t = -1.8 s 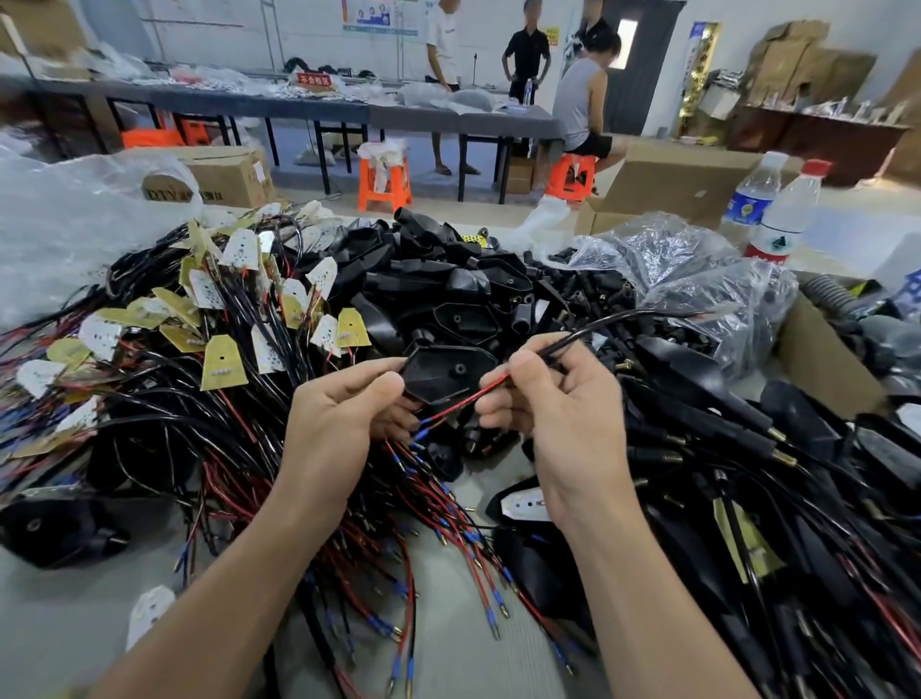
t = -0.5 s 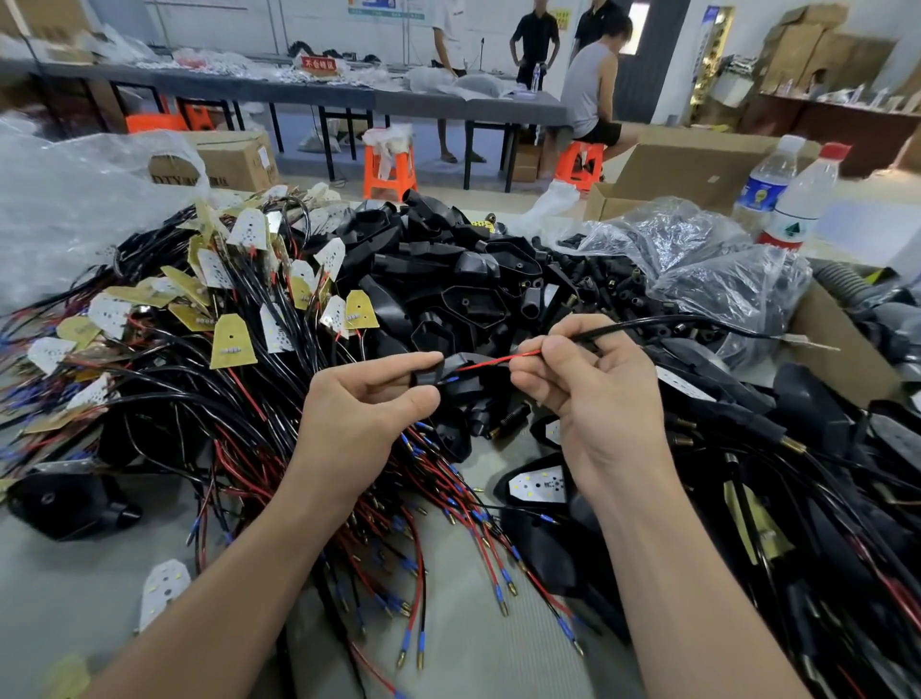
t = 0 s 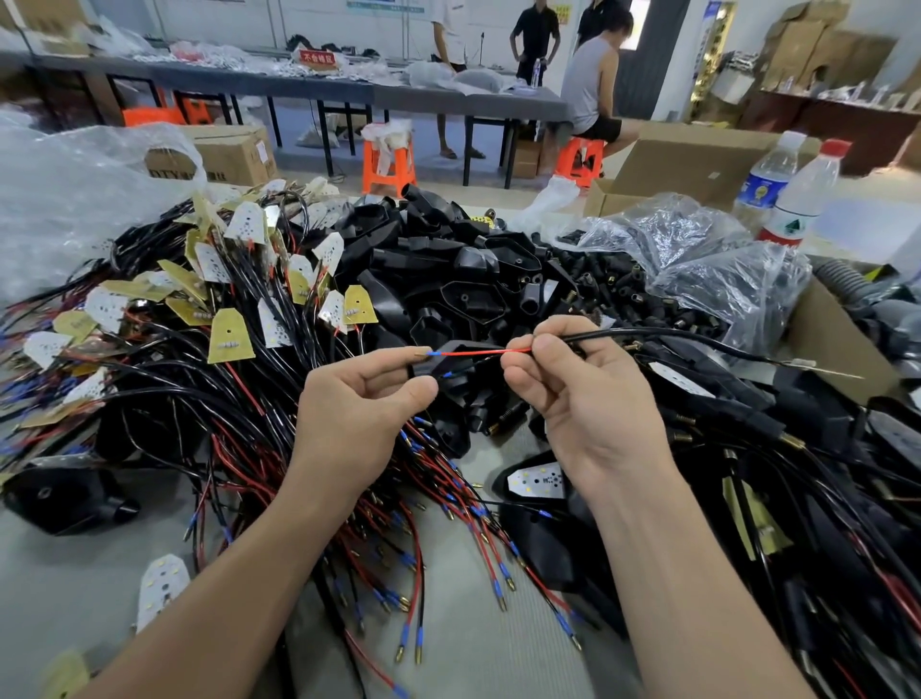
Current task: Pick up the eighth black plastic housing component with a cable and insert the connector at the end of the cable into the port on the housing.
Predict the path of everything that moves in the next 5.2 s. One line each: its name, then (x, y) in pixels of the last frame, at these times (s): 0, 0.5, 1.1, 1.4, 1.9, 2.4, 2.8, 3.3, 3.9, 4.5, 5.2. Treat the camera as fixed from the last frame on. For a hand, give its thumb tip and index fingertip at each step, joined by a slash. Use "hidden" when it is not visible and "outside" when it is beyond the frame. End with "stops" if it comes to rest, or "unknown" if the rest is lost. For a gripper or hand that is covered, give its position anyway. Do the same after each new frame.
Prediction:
black plastic housing: (463, 366) (449, 348) (455, 358) (457, 352) (455, 352) (464, 362) (461, 358) (471, 393) (451, 344) (605, 252) (409, 340)
black cable with LED board and red lead: (640, 333) (647, 338) (650, 358) (641, 357) (645, 357) (663, 365) (644, 365) (626, 358) (570, 349) (519, 353) (473, 496)
left hand: (436, 380)/(432, 342) (407, 364)/(404, 335) (415, 368)/(413, 339) (412, 361)/(410, 337) (404, 354)/(405, 339) (419, 372)/(415, 338) (416, 363)/(415, 339) (451, 396)/(447, 368) (379, 354)/(405, 342) (419, 424)/(436, 424) (445, 378)/(465, 351)
right hand: (532, 341)/(535, 331) (527, 348)/(524, 341) (529, 350)/(524, 340) (515, 360)/(509, 351) (526, 362)/(514, 351) (530, 366)/(524, 353) (523, 379)/(510, 368) (489, 372)/(476, 358) (446, 384)/(443, 311) (611, 242)/(581, 231) (465, 374)/(435, 398)

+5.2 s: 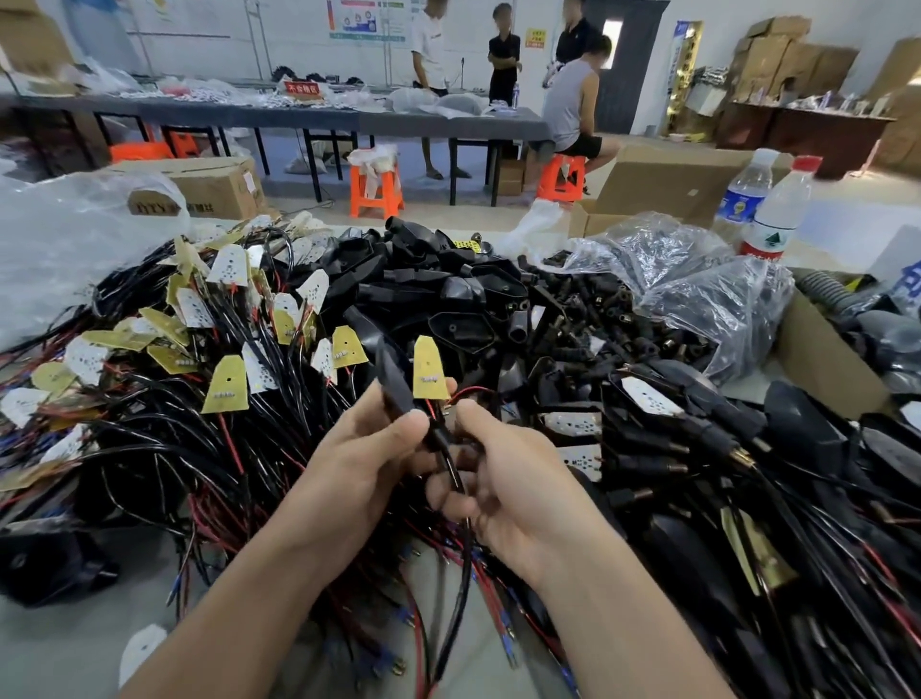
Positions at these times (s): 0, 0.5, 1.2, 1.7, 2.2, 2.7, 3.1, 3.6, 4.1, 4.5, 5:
black plastic housing: (394, 382) (387, 387) (374, 388) (387, 391) (371, 420) (373, 435) (373, 433) (416, 435) (526, 356) (683, 315) (608, 361)
black cable with LED board and red lead: (466, 540) (459, 451) (454, 451) (465, 472) (462, 456) (457, 471) (461, 472) (475, 495) (496, 543) (535, 435) (505, 393)
left hand: (431, 420)/(452, 389) (417, 417)/(423, 364) (405, 421)/(423, 384) (404, 426)/(425, 376) (390, 401)/(401, 363) (418, 435)/(419, 415) (432, 429)/(427, 354) (405, 403)/(420, 397) (465, 452)/(468, 395) (482, 503)/(503, 471) (438, 425)/(460, 412)
right hand: (453, 411)/(423, 438) (456, 436)/(462, 452) (435, 454)/(451, 437) (451, 429)/(444, 439) (444, 441)/(451, 457) (427, 432)/(427, 433) (424, 442)/(448, 437) (438, 438)/(445, 441) (512, 372)/(505, 386) (642, 335)/(632, 326) (507, 380)/(504, 404)

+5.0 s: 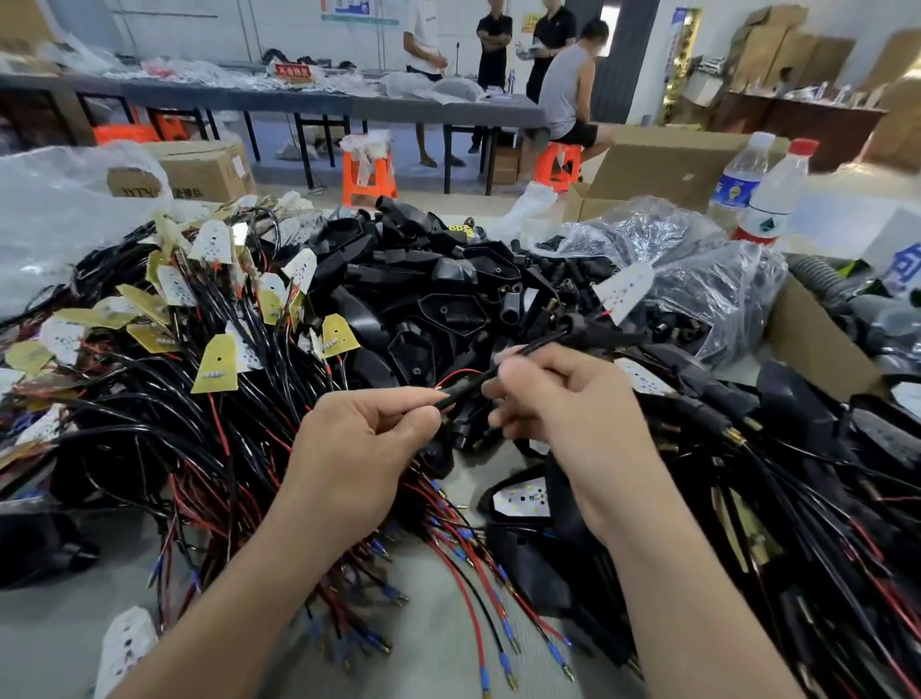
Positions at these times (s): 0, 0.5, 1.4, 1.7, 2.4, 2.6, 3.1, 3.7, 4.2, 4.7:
black plastic housing: (602, 337) (575, 450) (525, 661) (525, 659) (527, 664) (525, 660) (525, 657) (518, 662) stops
black cable with LED board and red lead: (497, 370) (471, 397) (446, 435) (447, 449) (448, 487) (444, 484) (440, 495) (419, 496) (408, 505) (411, 519)
left hand: (428, 405)/(450, 390) (413, 392)/(421, 367) (341, 366)/(355, 357) (386, 401)/(408, 361) (435, 368)/(445, 365) (443, 381)/(449, 365) (442, 398)/(443, 397) (399, 406)/(416, 397) (406, 390)/(414, 392) (394, 395)/(393, 387)
right hand: (499, 357)/(495, 382) (457, 386)/(439, 395) (446, 449)/(438, 461) (427, 413)/(409, 414) (565, 327)/(535, 331) (605, 328)/(599, 346) (598, 334)/(591, 340) (474, 388)/(475, 368) (470, 393)/(467, 363) (471, 374)/(475, 374)

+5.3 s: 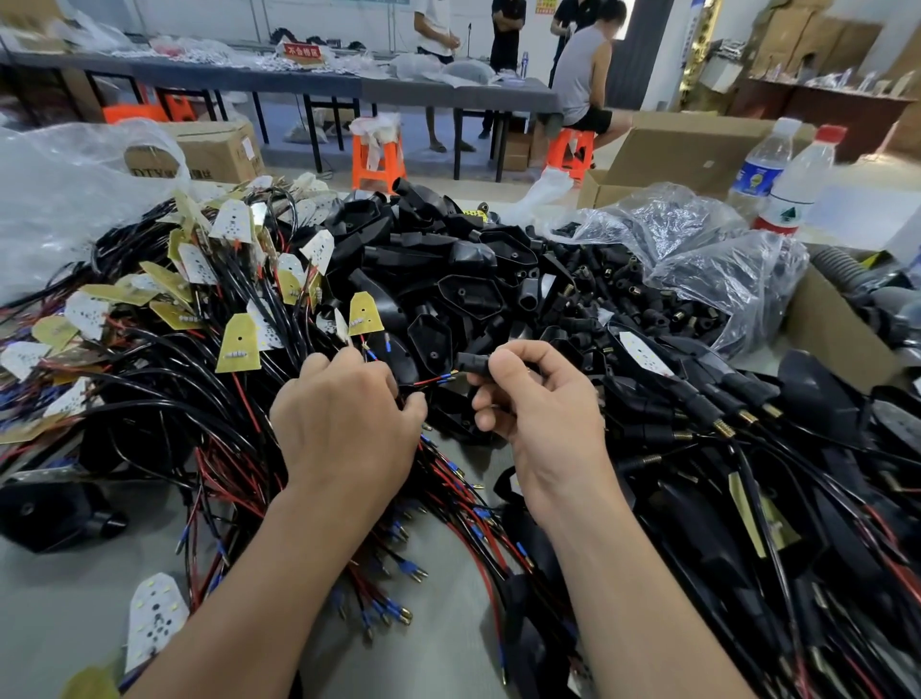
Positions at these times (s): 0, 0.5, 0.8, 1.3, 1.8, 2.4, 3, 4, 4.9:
black cable with LED board and red lead: (424, 490) (443, 517) (439, 517) (428, 522) (442, 511) (454, 483) (449, 474) (489, 466) (479, 472)
black stem connector with brass thread: (484, 365) (480, 378) (500, 352) (508, 346) (498, 350) (484, 369) (496, 373) (512, 365) (493, 379)
left hand: (421, 392)/(389, 402) (419, 378)/(420, 389) (421, 384)/(448, 360) (431, 375)/(449, 367) (479, 392)/(450, 321) (476, 399)/(467, 387) (411, 346)/(351, 309) (437, 370)/(459, 368) (457, 383)/(471, 376)
right hand: (488, 360)/(492, 361) (488, 341)/(493, 366) (483, 365)/(492, 343) (506, 335)/(501, 335) (492, 351)/(485, 339) (477, 367)/(472, 349) (524, 338)/(480, 351) (543, 341)/(506, 344) (518, 351)/(487, 366)

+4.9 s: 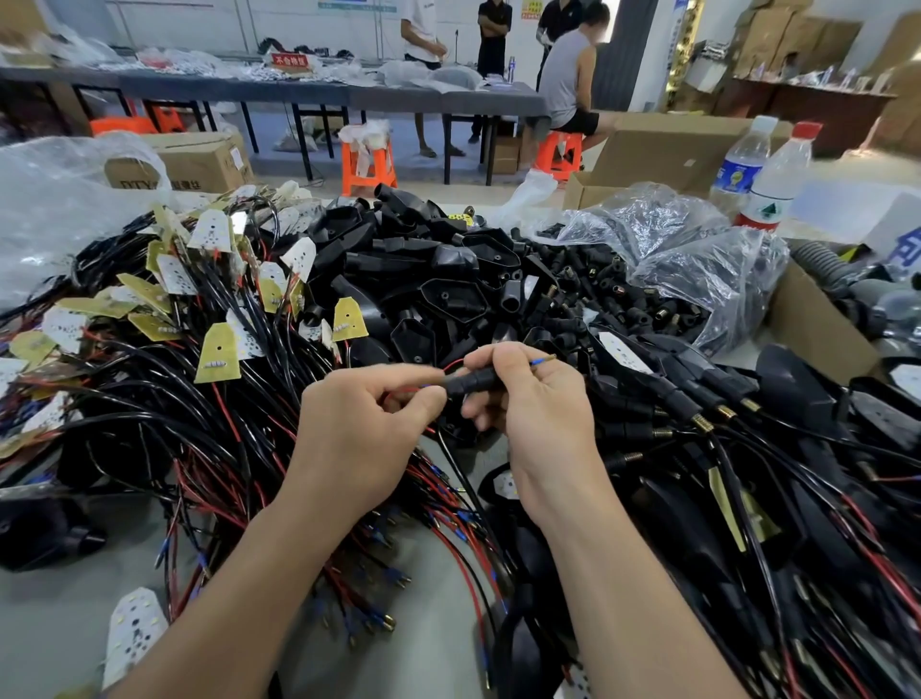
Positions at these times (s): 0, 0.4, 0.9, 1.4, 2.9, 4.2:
black plastic housing: (521, 649) (530, 651) (519, 652) (518, 655) (423, 546) (401, 400)
black cable with LED board and red lead: (463, 476) (479, 472) (466, 480) (449, 486) (499, 329) (557, 317)
black stem connector with brass thread: (475, 382) (474, 381) (465, 380) (463, 383) (473, 406) (479, 366)
left hand: (439, 387)/(452, 380) (435, 382)/(439, 389) (424, 379)/(429, 380) (449, 411)/(434, 390) (469, 417)/(485, 452) (436, 444)/(455, 364)
right hand: (500, 353)/(468, 369) (502, 347)/(469, 359) (486, 348)/(467, 342) (476, 342)/(450, 354) (563, 244)/(551, 254) (482, 361)/(476, 349)

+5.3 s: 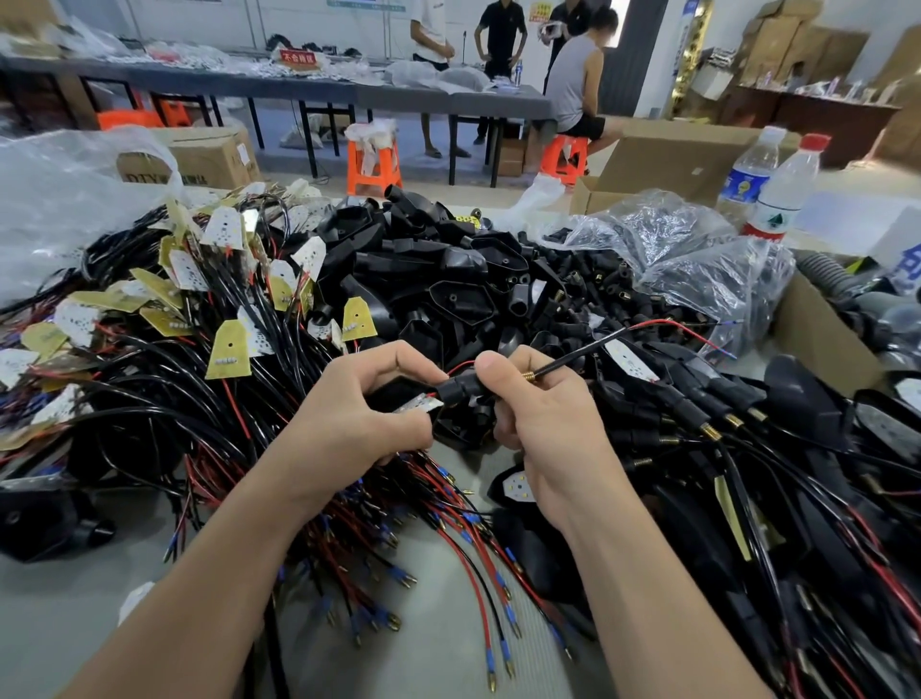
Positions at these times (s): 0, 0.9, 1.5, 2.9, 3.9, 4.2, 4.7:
black plastic housing: (403, 399) (414, 411) (443, 367) (422, 391) (380, 378) (402, 331) (621, 359)
black cable with LED board and red lead: (583, 350) (588, 361) (644, 374) (597, 326) (593, 345) (624, 296) (781, 478)
black stem connector with brass thread: (475, 385) (477, 406) (522, 373) (494, 368) (467, 350) (486, 311) (680, 411)
left hand: (431, 431)/(449, 390) (438, 446)/(468, 389) (451, 389)/(426, 382) (430, 374)/(454, 385) (390, 362)/(403, 372) (394, 328)/(414, 336) (648, 387)/(635, 297)
right hand: (475, 356)/(502, 394) (468, 361)/(460, 415) (525, 327)/(509, 373) (534, 328)/(494, 357) (505, 349)/(488, 345) (540, 302)/(538, 311) (847, 412)/(842, 420)

